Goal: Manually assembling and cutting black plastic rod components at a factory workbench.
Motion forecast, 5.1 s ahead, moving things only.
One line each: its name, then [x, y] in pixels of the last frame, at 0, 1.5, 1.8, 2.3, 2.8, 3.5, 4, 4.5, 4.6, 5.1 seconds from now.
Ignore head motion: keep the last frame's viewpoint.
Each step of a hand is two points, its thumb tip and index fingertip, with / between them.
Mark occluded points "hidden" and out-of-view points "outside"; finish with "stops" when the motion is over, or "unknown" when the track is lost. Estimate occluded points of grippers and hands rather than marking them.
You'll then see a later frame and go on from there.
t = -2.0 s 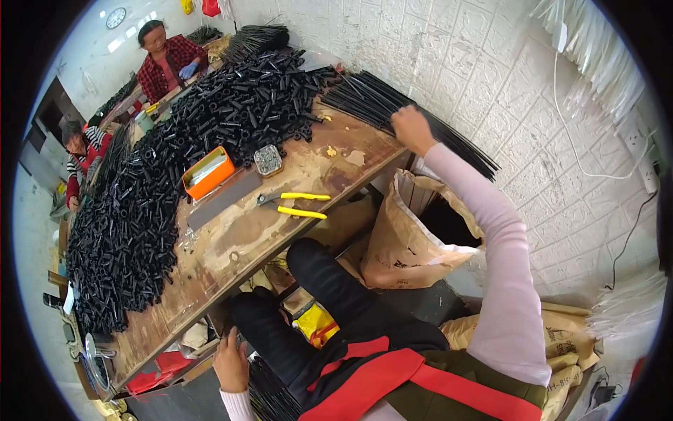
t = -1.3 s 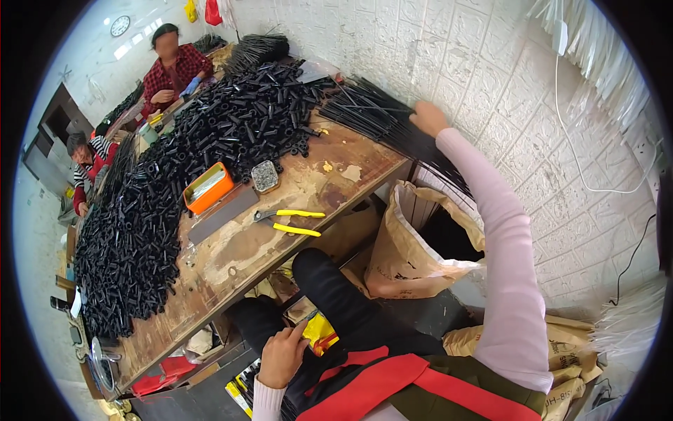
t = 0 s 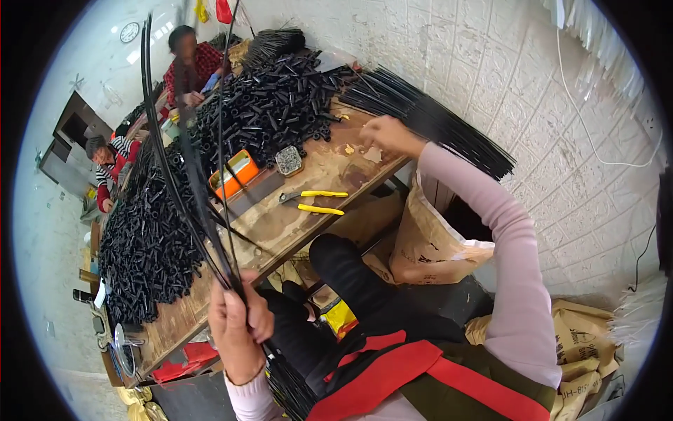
bundle of thin black rods: [223, 265] [209, 266] [202, 267] [214, 276] [217, 277] [252, 263] [256, 246] [246, 242] [244, 241] [214, 231]
left hand: [232, 290]/[249, 279] [224, 271]/[228, 261] [214, 283]/[225, 274] [216, 292]/[241, 275] [220, 289]/[245, 274] [226, 246]/[253, 233] [246, 272]/[250, 263] [240, 264]/[238, 249] [240, 264]/[237, 249] [240, 265]/[233, 235]
right hand: [363, 134]/[363, 138] [225, 184]/[252, 206] [149, 145]/[162, 171] [153, 218]/[151, 225] [174, 248]/[172, 255] [292, 319]/[285, 318] [265, 270]/[258, 267] [261, 246]/[251, 241] [252, 241]/[240, 236] [243, 164]/[245, 162]

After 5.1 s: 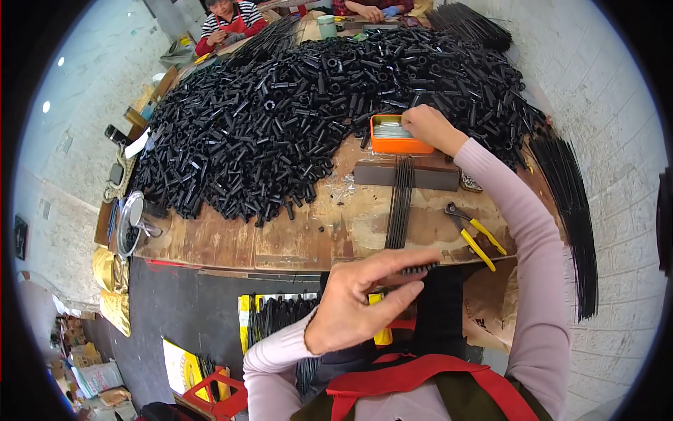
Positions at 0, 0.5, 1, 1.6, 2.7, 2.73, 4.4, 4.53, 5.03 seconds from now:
bundle of thin black rods: [399, 221] [397, 273] [395, 284] [394, 283] [391, 286] [392, 287] [395, 229] stops
thin silver wire: hidden hidden [409, 228] [414, 234] [399, 249] [397, 250] [365, 285] stops
left hand: [410, 289]/[431, 253] [408, 248]/[413, 219] [393, 240]/[397, 220] [392, 240]/[397, 222] [389, 262]/[396, 227] [391, 263]/[398, 228] [401, 270]/[408, 233] stops
right hand: [406, 127]/[408, 125] [452, 217]/[437, 200] [453, 256]/[414, 234] [462, 252]/[435, 233] [459, 259]/[430, 249] [457, 261]/[428, 251] [424, 170]/[418, 162] [426, 170]/[417, 160] [421, 164]/[416, 158]

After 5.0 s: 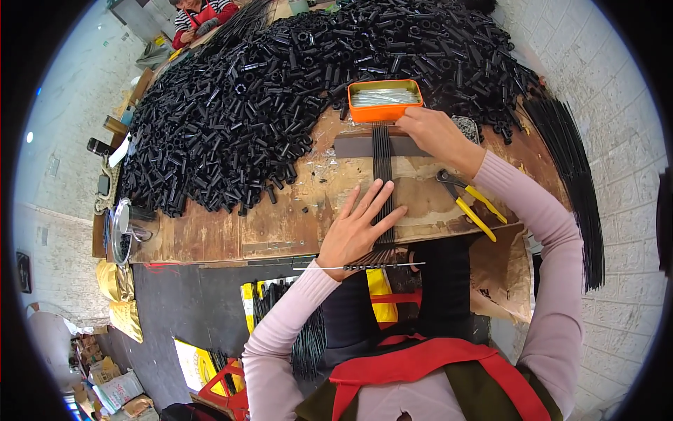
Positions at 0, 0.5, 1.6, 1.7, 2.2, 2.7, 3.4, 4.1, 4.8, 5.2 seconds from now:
bundle of thin black rods: [384, 203] [384, 203] [384, 201] [383, 203] [386, 238] [384, 239] [383, 240] [381, 236] [455, 195] [407, 206]
thin silver wire: [359, 266] [377, 257] [375, 249] [379, 244] [372, 357] [366, 361] [357, 367] [364, 346] hidden hidden
thin silver wire: hidden hidden hidden hidden [382, 94] [380, 133] [377, 134] [374, 133] hidden hidden
left hand: [396, 247]/[401, 207] [393, 249]/[404, 206] [394, 252]/[410, 205] [393, 248]/[409, 207] [372, 243]/[407, 218] unknown
right hand: [406, 130]/[401, 125] [414, 125]/[407, 117] [393, 90]/[392, 89] [392, 90]/[392, 91] [391, 87]/[390, 88] [418, 133]/[401, 124] [409, 132]/[396, 127] [413, 142]/[399, 121] [499, 168]/[454, 178] [532, 288]/[611, 234]

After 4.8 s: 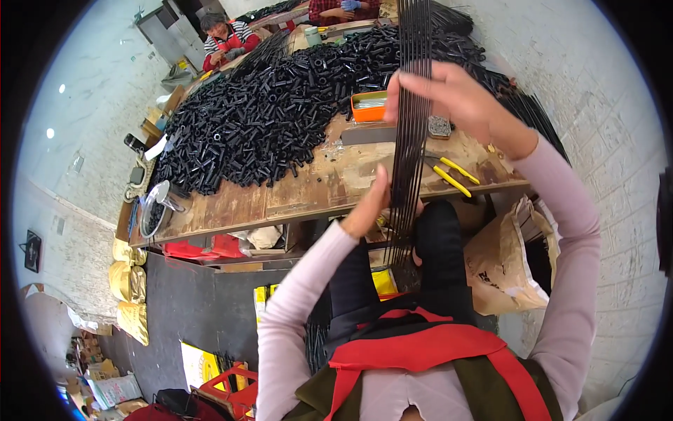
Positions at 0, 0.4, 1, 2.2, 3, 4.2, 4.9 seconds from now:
bundle of thin black rods: [410, 137] [381, 150] [405, 200] [387, 226] [387, 226] [400, 321] [399, 328]
small black plastic cap: hidden hidden hidden hidden hidden [327, 236] [347, 250]
black plastic sleeve tube: hidden hidden hidden hidden [334, 121] [321, 253] [334, 270]
left hand: [389, 173]/[408, 188] [388, 206]/[391, 204] [412, 220]/[408, 190] [336, 102]/[333, 99] [328, 127]/[336, 122] [328, 236]/[333, 235] [343, 254]/[349, 250]
right hand: [399, 86]/[386, 102] [429, 125]/[417, 63] [402, 128]/[392, 151] [380, 224]/[378, 226] [378, 223]/[376, 224] [378, 281]/[374, 282] [376, 285]/[373, 284]

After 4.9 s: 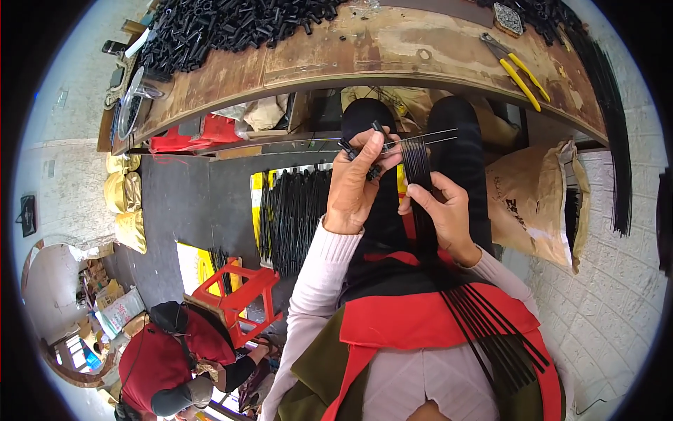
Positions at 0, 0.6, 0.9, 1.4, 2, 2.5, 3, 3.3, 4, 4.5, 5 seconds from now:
small black plastic cap: [380, 133] [382, 131] [379, 129] [382, 130] [378, 128] [384, 131] [384, 133] [382, 136] [393, 134] [397, 136] [393, 139]
black plastic sleeve tube: [357, 158] [359, 156] [357, 156] [356, 158] [355, 157] [358, 160] [358, 163] [356, 171] [366, 169] [372, 170] [372, 175]
left hand: [374, 136]/[382, 133] [376, 137]/[382, 125] [376, 137]/[374, 117] [377, 137]/[382, 125] [377, 137]/[377, 120] [380, 139]/[385, 126] [380, 147]/[384, 131] [386, 157]/[384, 135] [393, 152]/[394, 133] [395, 152]/[397, 133] [386, 153]/[403, 148]
right hand: [411, 188]/[407, 185] [411, 189]/[407, 185] [413, 187]/[407, 182] [412, 188]/[406, 184] [411, 188]/[407, 185] [411, 187]/[406, 184] [409, 189]/[404, 184] [406, 192]/[404, 184] [418, 175]/[409, 166] stops

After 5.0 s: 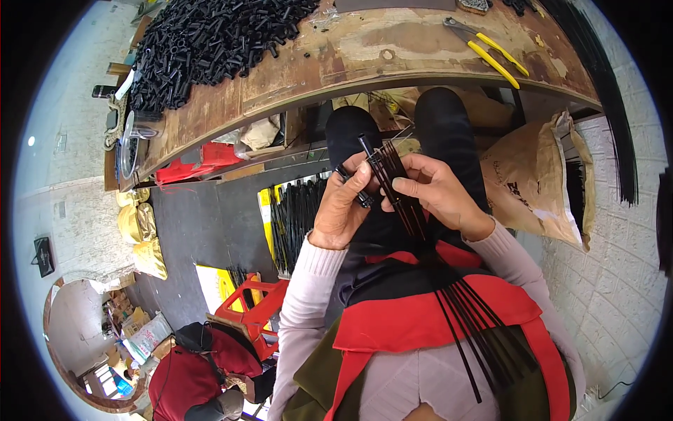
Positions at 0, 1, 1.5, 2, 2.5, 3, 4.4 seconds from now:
bundle of thin black rods: [426, 253] [419, 252] [418, 254] [418, 253] [418, 253] [418, 250] [392, 203]
thin silver wire: [386, 144] [384, 144] [383, 144] [380, 144] [378, 144] [383, 140] [374, 136]
small black plastic cap: [367, 146] [366, 148] [368, 148] [366, 151] [368, 150] [368, 149] [354, 155]
black plastic sleeve tube: [352, 185] [352, 121] [353, 122] [353, 128] [357, 126] [357, 125] [335, 128]
left hand: [360, 162]/[381, 153] [355, 137]/[349, 120] [353, 135]/[354, 118] [357, 161]/[345, 141] [368, 168]/[350, 156] [359, 161]/[351, 161] [350, 163]/[346, 146]
right hand: [396, 181]/[387, 175] [390, 184]/[374, 167] [391, 182]/[374, 163] [389, 180]/[373, 163] [390, 178]/[375, 157] [391, 178]/[376, 160] [378, 178]/[360, 164]

